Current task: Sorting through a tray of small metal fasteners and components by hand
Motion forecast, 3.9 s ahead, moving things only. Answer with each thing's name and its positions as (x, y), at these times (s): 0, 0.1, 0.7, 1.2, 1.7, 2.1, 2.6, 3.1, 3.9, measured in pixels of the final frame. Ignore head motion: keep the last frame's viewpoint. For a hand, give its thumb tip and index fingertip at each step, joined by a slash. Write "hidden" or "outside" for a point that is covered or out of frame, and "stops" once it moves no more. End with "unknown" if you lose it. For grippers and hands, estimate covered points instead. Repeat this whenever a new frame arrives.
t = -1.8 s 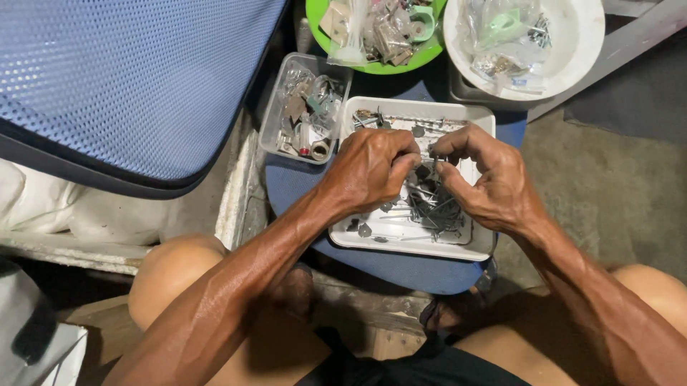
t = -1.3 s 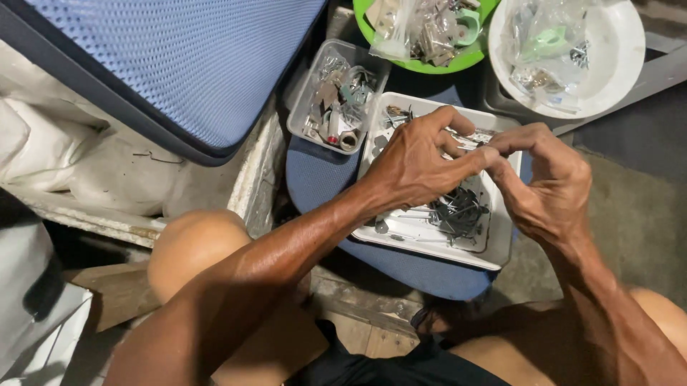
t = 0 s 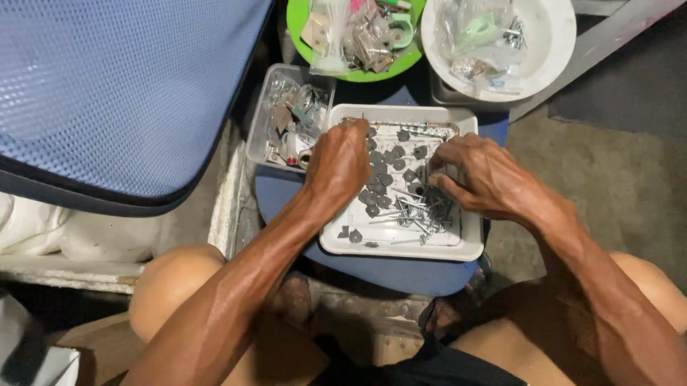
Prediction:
silver roofing nail: hidden hidden (427, 140) (436, 117) (436, 132) (436, 141) (410, 144) (427, 155) hidden
left hand: (360, 151)/(366, 150) (363, 146)/(368, 142) (421, 141)/(425, 137) (425, 99)/(435, 101) (438, 112)/(440, 113) (436, 125)/(440, 131) (421, 140)/(421, 144) (419, 173)/(418, 171) (381, 167)/(377, 166)
right hand: (437, 181)/(439, 175) (442, 180)/(441, 175) (448, 163)/(444, 154) (450, 137)/(447, 140) (431, 140)/(430, 159) (431, 152)/(432, 172) (418, 155)/(421, 170) (443, 144)/(438, 132) (423, 152)/(422, 146)

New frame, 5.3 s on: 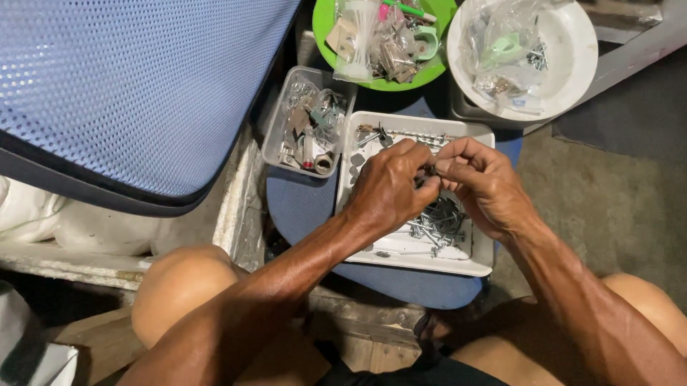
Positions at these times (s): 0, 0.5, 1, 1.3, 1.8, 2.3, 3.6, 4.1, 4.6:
silver roofing nail: (432, 168) (432, 167) (444, 157) (431, 166) (436, 173) hidden hidden hidden hidden
silver roofing nail: hidden hidden hidden hidden hidden hidden (458, 157) (453, 179) hidden
left hand: (432, 176)/(432, 167) (435, 176)/(433, 167) (414, 175)/(418, 166) (399, 216)/(405, 210) (379, 138)/(383, 132) (413, 152)/(413, 149) (469, 167)/(467, 155) (421, 200)/(418, 203) (372, 155)/(376, 155)
right hand: (439, 164)/(440, 157) (439, 163)/(442, 158) (458, 158)/(458, 158) (444, 158)/(439, 157) (450, 166)/(445, 164) (465, 165)/(457, 156) (461, 165)/(457, 152) (479, 173)/(470, 167) (469, 159)/(472, 142)

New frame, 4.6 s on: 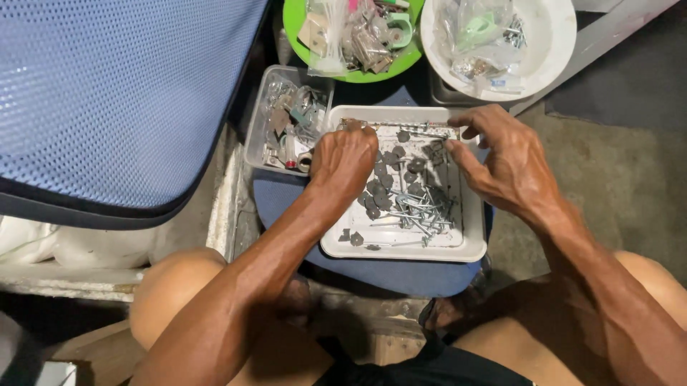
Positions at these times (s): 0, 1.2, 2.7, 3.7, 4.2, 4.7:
silver roofing nail: hidden (438, 131) (418, 160) hidden hidden hidden
left hand: (356, 148)/(360, 148) (373, 171)/(379, 160) (394, 146)/(400, 149) (369, 162)/(374, 161) (358, 160)/(365, 152) (375, 176)/(378, 181)
right hand: (451, 144)/(452, 127) (443, 148)/(449, 129) (427, 175)/(426, 162) (428, 150)/(431, 143) (399, 175)/(402, 173) (438, 174)/(429, 166)

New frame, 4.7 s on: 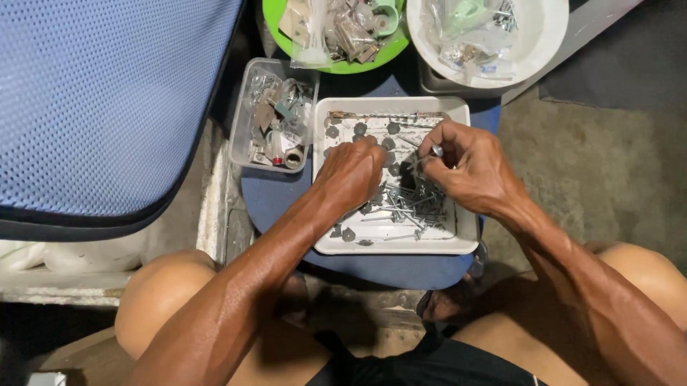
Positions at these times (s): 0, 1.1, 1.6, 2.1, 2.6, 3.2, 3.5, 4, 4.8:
silver roofing nail: (427, 155) (384, 174) (412, 150) hidden hidden hidden hidden hidden hidden
silver roofing nail: hidden hidden hidden hidden (409, 161) (408, 172) (399, 182) (399, 175) (402, 154)
left hand: (368, 168)/(372, 174) (380, 151)/(388, 152) (384, 160)/(389, 157) (363, 189)/(371, 186) (368, 181)/(361, 184) (369, 164)/(378, 148) (378, 153)/(382, 149) (377, 158)/(385, 155) (376, 153)/(389, 153)
right hand: (432, 165)/(423, 157) (390, 164)/(380, 143) (422, 151)/(426, 142) (395, 192)/(392, 181) (418, 167)/(414, 160) (428, 180)/(425, 173) (406, 192)/(405, 183) (409, 180)/(400, 171) (418, 162)/(404, 140)

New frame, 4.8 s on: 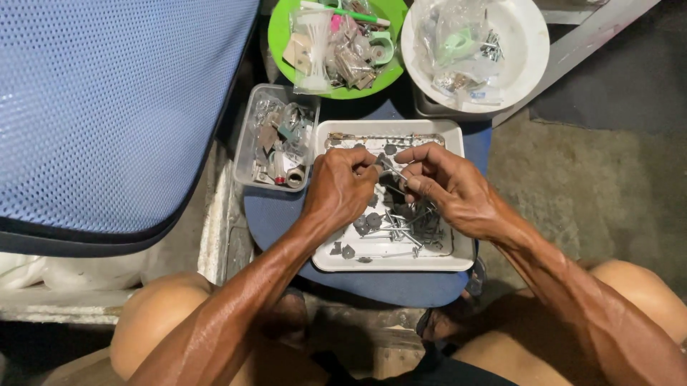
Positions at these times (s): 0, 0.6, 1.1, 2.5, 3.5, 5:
silver roofing nail: (397, 176) (400, 160) (402, 164) hidden hidden hidden
black rubber washer: (381, 166) (389, 148) (393, 158) hidden hidden hidden
silver roofing nail: hidden hidden hidden (402, 196) (404, 178) hidden
left hand: (373, 175)/(385, 175) (379, 156)/(384, 152) (386, 165)/(392, 161) (379, 182)/(382, 183) (399, 182)/(408, 177) (360, 200)/(365, 206)
right hand: (412, 183)/(399, 162) (420, 172)/(401, 155) (413, 172)/(406, 154) (416, 206)/(417, 201) (414, 187)/(413, 183) (431, 233)/(425, 216)

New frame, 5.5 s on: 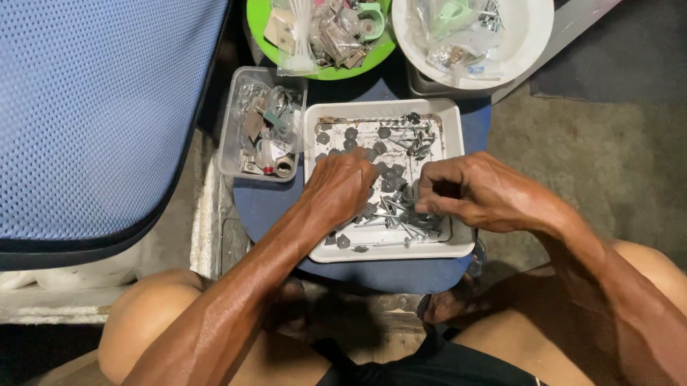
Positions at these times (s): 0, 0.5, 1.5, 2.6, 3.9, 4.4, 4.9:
silver roofing nail: (414, 200) (409, 192) (398, 178) hidden hidden hidden hidden
left hand: (356, 184)/(360, 192) (365, 186)/(366, 200) (384, 161)/(386, 164) (369, 174)/(381, 174) (393, 173)/(405, 167) (384, 180)/(393, 173) (384, 181)/(388, 176)
right hand: (418, 204)/(433, 209) (411, 196)/(426, 197) (402, 186)/(398, 173) (438, 233)/(418, 214) (417, 179)/(422, 172) (425, 207)/(427, 199) (422, 206)/(427, 206)

